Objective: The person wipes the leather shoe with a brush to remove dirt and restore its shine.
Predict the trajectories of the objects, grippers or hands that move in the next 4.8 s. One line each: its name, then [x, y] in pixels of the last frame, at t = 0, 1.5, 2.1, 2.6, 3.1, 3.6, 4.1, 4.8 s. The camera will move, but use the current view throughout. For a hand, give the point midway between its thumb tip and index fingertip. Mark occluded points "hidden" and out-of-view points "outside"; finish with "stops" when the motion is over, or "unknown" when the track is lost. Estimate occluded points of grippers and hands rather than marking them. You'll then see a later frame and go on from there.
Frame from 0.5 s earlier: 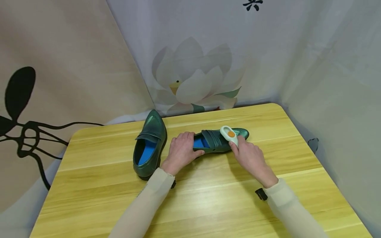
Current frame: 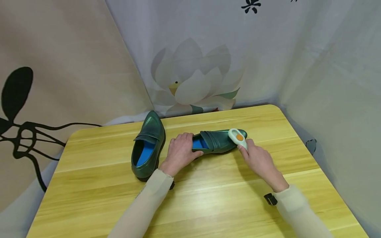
green leather loafer: [210, 142] [211, 143] [213, 143] [214, 134] [212, 135] [212, 136] [212, 140] [211, 143]
white shoe brush with orange button: [240, 139] [252, 137] [248, 134] [252, 132] [248, 131] [248, 133] [249, 135] [251, 140]
left hand: [194, 144] [188, 145] [190, 144] [191, 138] [189, 142] [187, 144] [191, 150] [186, 143]
right hand: [240, 144] [250, 143] [248, 138] [250, 137] [246, 136] [246, 138] [247, 140] [249, 145]

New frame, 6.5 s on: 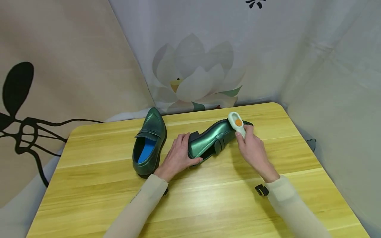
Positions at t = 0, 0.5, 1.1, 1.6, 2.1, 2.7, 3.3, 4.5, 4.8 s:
white shoe brush with orange button: [239, 125] [264, 129] [232, 127] [250, 123] [222, 133] [259, 126] [223, 130] [210, 134] [209, 135]
right hand: [238, 129] [260, 132] [231, 132] [246, 127] [225, 136] [255, 131] [226, 132] [211, 138] [211, 139]

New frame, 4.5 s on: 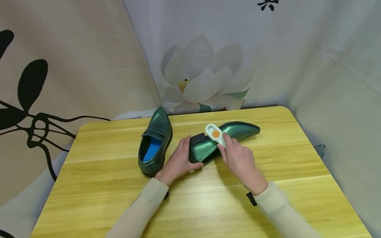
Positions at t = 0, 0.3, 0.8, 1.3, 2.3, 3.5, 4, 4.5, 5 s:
white shoe brush with orange button: [216, 136] [216, 136] [204, 146] [207, 142] [212, 137] [216, 146] [210, 142] [213, 140] [214, 140]
right hand: [218, 140] [217, 141] [208, 149] [208, 146] [213, 143] [217, 151] [210, 149] [214, 145] [217, 144]

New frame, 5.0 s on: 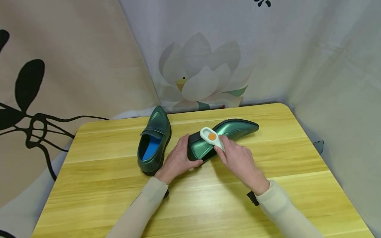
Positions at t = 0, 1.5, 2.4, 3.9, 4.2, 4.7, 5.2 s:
white shoe brush with orange button: [213, 138] [264, 127] [245, 126] [253, 126] [265, 129] [266, 129] [235, 132]
right hand: [216, 142] [262, 131] [243, 131] [250, 130] [264, 133] [265, 134] [235, 136]

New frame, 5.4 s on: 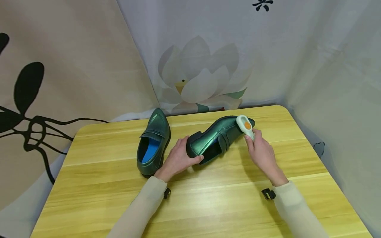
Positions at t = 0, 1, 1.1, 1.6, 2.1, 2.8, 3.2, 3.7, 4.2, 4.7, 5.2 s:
white shoe brush with orange button: [247, 128] [259, 125] [260, 124] [262, 125] [242, 124] [258, 126] [259, 128] [243, 138] [259, 129] stops
left hand: [192, 145] [193, 145] [193, 145] [193, 146] [190, 144] [190, 143] [189, 141] [189, 142] [192, 146] [204, 141] [205, 145]
right hand: [246, 132] [257, 129] [258, 128] [257, 131] [241, 128] [256, 130] [257, 132] [242, 142] [257, 135] stops

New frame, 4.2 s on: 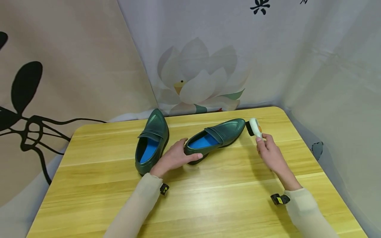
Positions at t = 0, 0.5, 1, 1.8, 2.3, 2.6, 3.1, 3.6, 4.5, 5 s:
green leather loafer: [214, 138] [214, 138] [215, 136] [208, 130] [171, 121] [139, 119] [107, 132] [107, 138] [116, 144] [116, 143]
white shoe brush with orange button: [257, 130] [257, 130] [258, 131] [259, 128] [255, 127] [252, 127] [249, 128] [247, 129] [243, 131] [244, 135]
left hand: [191, 146] [202, 142] [204, 145] [193, 135] [157, 129] [127, 131] [96, 143] [99, 150] [110, 153] [128, 133]
right hand: [254, 136] [256, 136] [257, 137] [258, 135] [254, 134] [252, 134] [249, 135] [247, 136] [243, 138] [244, 145]

